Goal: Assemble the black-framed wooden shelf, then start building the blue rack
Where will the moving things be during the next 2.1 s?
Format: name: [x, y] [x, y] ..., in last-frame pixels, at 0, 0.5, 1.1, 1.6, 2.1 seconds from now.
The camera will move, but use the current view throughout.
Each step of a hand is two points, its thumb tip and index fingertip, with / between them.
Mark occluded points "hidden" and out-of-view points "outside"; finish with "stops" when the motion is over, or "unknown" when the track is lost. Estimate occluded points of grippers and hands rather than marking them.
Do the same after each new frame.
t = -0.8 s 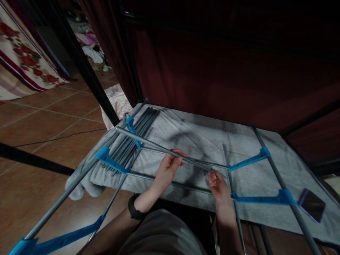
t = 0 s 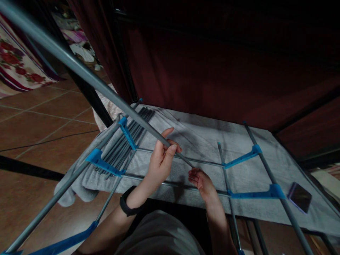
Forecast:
gray metal rod: [139, 120] [225, 144] [179, 163] [168, 165] [173, 165]
left hand: [175, 147]/[172, 130] [192, 155]/[199, 143] [180, 167]/[190, 162] [177, 171]/[187, 166] [170, 166]/[174, 163]
right hand: [196, 172]/[193, 171] [200, 171]/[198, 169] [201, 172]/[203, 169] [206, 173]/[205, 169] [213, 172]/[214, 172]

